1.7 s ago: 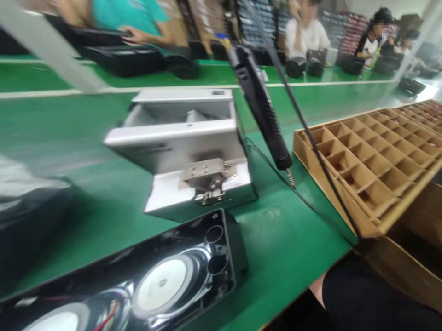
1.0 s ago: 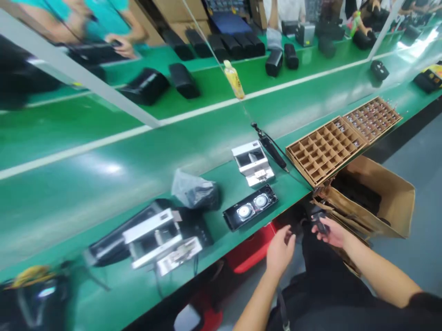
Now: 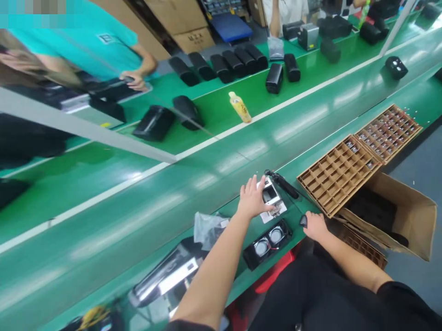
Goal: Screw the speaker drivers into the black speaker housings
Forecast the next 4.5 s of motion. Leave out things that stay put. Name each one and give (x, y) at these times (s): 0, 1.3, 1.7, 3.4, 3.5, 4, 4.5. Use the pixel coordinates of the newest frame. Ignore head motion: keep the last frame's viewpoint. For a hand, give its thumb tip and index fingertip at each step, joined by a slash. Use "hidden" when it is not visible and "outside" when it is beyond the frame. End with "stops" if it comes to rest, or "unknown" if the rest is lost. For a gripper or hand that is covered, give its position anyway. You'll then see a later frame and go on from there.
silver and black screw feeder: (271, 198) (274, 196) (263, 194) (333, 306) (351, 320) outside outside
black power adapter with cord: (304, 221) (290, 193) (281, 188) outside outside outside outside
left hand: (273, 198)/(262, 177) (268, 202)/(257, 183) (264, 199)/(262, 189) (325, 323)/(309, 271) outside/(320, 271) outside outside
right hand: (301, 225)/(306, 218) (281, 201)/(286, 191) (271, 192)/(276, 190) outside outside outside outside

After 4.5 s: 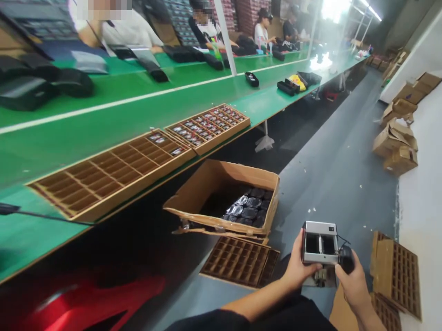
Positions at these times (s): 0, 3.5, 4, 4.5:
left hand: (318, 269)/(302, 231) outside outside outside
right hand: (336, 262)/(338, 251) outside outside outside

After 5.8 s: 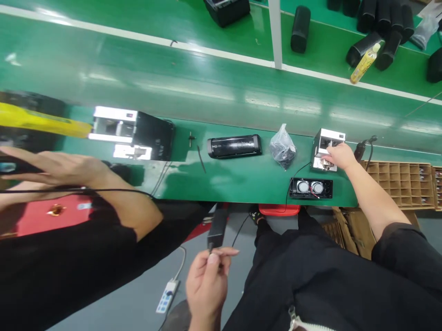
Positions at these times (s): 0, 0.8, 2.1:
silver and black screw feeder: (327, 151) (330, 132) (320, 151)
black power adapter with cord: (218, 227) (274, 176) (361, 205)
left hand: (217, 251)/(217, 257) (293, 189)/(287, 186) (365, 209)/(359, 207)
right hand: (322, 159)/(329, 154) (331, 126)/(340, 130) (321, 165)/(323, 152)

